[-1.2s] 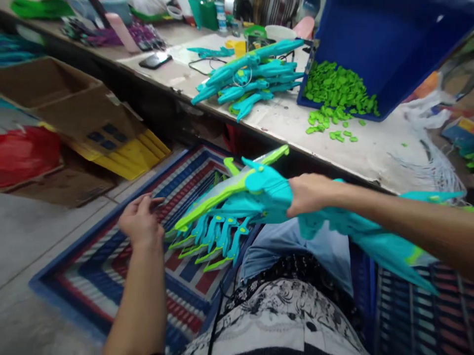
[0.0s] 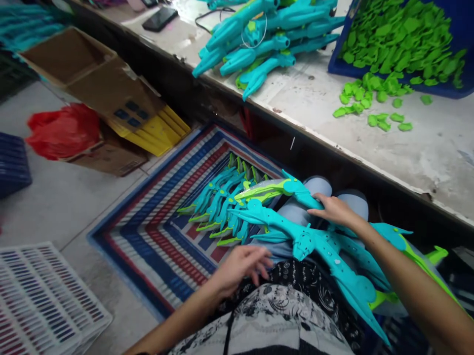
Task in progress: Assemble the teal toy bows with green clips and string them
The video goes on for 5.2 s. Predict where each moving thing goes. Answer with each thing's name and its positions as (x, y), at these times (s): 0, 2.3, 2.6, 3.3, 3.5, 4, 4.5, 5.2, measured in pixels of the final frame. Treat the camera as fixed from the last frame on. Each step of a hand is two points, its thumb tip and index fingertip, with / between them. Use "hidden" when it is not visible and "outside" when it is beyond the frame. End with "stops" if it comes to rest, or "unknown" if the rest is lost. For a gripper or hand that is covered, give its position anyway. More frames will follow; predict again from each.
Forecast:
teal toy bow with green tips: (332, 219) (381, 202) (331, 208) (326, 205) (326, 206) (336, 204) (347, 203) (346, 199)
bunch of teal toy bows: (311, 245) hidden (319, 263) stops
small green clip: hidden hidden hidden hidden hidden (401, 167) (403, 171) (353, 202)
right hand: (308, 210)/(311, 198) (430, 223)/(432, 215) (356, 212)/(347, 210) unknown

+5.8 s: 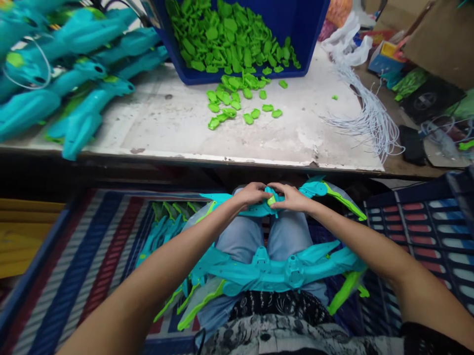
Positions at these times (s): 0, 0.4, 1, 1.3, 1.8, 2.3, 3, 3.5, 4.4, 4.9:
teal toy bow with green tips: (270, 200) (271, 199) (270, 200) (270, 202) (276, 212) (272, 212) stops
small green clip: (277, 113) (277, 113) (277, 113) (279, 114) (296, 143) (276, 208) (272, 216) stops
left hand: (272, 194)/(271, 193) (275, 194)/(272, 192) (273, 213)/(275, 195) (267, 209)/(272, 197) (275, 208)/(272, 208) (274, 209)/(271, 209) (275, 214)/(273, 209) (275, 213)/(271, 210) (277, 216)/(267, 211) (277, 216)/(269, 212)
right hand: (270, 205)/(265, 184) (271, 205)/(265, 185) (276, 124)/(272, 120) (279, 119)/(275, 117) (295, 141)/(293, 137) (279, 211)/(274, 205) (274, 219)/(268, 213) (268, 221)/(271, 202) (268, 221)/(271, 203) (273, 222)/(273, 211)

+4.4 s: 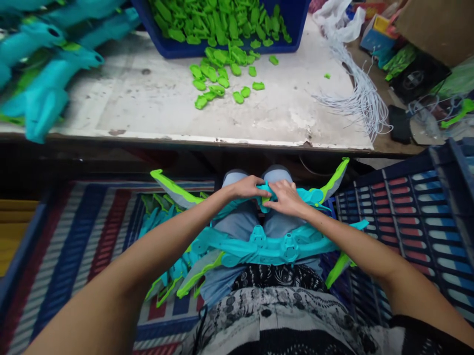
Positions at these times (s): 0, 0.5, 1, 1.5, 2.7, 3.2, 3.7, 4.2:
teal toy bow with green tips: (264, 196) (265, 197) (266, 197) (264, 195) (254, 186) (256, 186) (264, 182) (263, 182)
small green clip: (265, 201) (268, 200) (268, 201) hidden (254, 182) (253, 183) (260, 180) (260, 180)
white string: hidden hidden hidden hidden (355, 155) (362, 179) (372, 175) (377, 170)
left hand: (272, 196)/(262, 193) (272, 197)/(264, 194) (274, 197)/(267, 193) (270, 197)/(264, 190) (282, 208)/(285, 202) (331, 206)/(334, 207) (340, 193)/(343, 198) (337, 201)/(340, 200)
right hand: (264, 203)/(266, 186) (268, 203)/(268, 193) (266, 204)/(266, 178) (264, 204)/(267, 188) (353, 156)/(348, 161) (358, 212)/(354, 205) (363, 207)/(373, 195) (351, 197)/(347, 197)

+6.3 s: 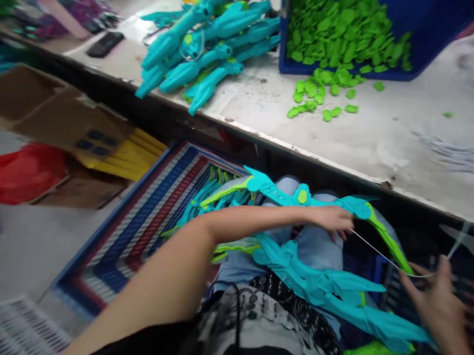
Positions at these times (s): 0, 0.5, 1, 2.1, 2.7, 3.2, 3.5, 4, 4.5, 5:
teal toy bow with green tips: (302, 198) (302, 198) (307, 199) (319, 210) (301, 210) (327, 212) (325, 213) stops
small green clip: (302, 197) (302, 197) hidden hidden hidden (328, 207) (326, 208) (325, 212) stops
white string: (378, 252) (314, 227) (300, 241) (297, 223) (263, 210) (246, 206) (230, 174) (217, 200) (261, 232) (263, 236)
left hand: (353, 229)/(350, 234) (246, 176)/(244, 177) (252, 201)/(257, 198) (223, 159)/(221, 155) (214, 171)/(218, 168) (230, 190)/(231, 186) (221, 175)/(229, 183) (202, 186)/(213, 200) (196, 225)/(198, 217) (197, 202)/(199, 200)
right hand: (401, 268)/(440, 251) (404, 254)/(412, 240) (289, 200)/(283, 180) (299, 202)/(291, 191) (217, 167)/(221, 171) (259, 113)/(257, 126) (221, 191)/(225, 194) (219, 198)/(218, 201) (206, 225)/(206, 227) (207, 211)/(205, 214)

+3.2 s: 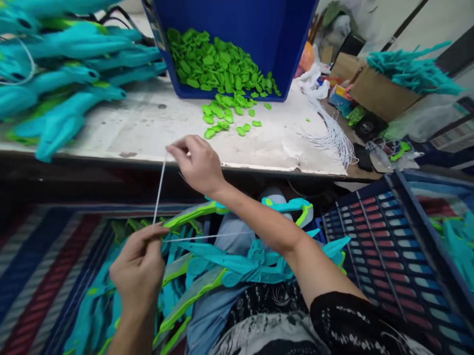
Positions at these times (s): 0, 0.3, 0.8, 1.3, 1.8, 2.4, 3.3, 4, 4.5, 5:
white string: (189, 239) (154, 215) (145, 252) (217, 255) (220, 256) (224, 260) (238, 260) (247, 257) (269, 242) (262, 245)
left hand: (160, 232)/(160, 228) (139, 221)/(157, 226) (111, 247)/(138, 256) (120, 301)/(119, 292) (111, 272)/(114, 268) (125, 265)/(132, 267) (149, 271)/(159, 270) (146, 281)/(160, 279) (185, 269)/(184, 272) (300, 202)/(292, 195)
right hand: (168, 143)/(170, 155) (148, 240)/(155, 240) (147, 249)/(147, 253) (138, 293)/(140, 295) (135, 273)/(131, 280) (136, 261)/(118, 256) (149, 259)/(155, 264) (154, 263)/(153, 268) (182, 261)/(184, 265) (305, 206)/(305, 208)

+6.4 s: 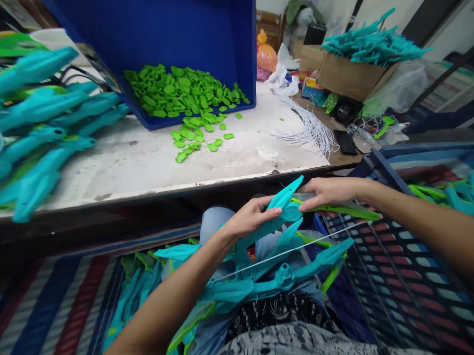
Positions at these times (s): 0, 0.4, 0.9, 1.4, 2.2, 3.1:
teal toy bow with green tips: (236, 242) (228, 236) (121, 239) hidden outside outside
white string: (285, 253) (273, 254) (204, 245) (17, 352) outside outside
left hand: (285, 211)/(290, 206) (279, 203)/(284, 195) (214, 201)/(215, 172) unknown
right hand: (298, 212)/(303, 214) (293, 214)/(280, 198) (229, 188)/(220, 171) (116, 271)/(72, 272) (198, 285)/(199, 278) (202, 291)/(201, 278)

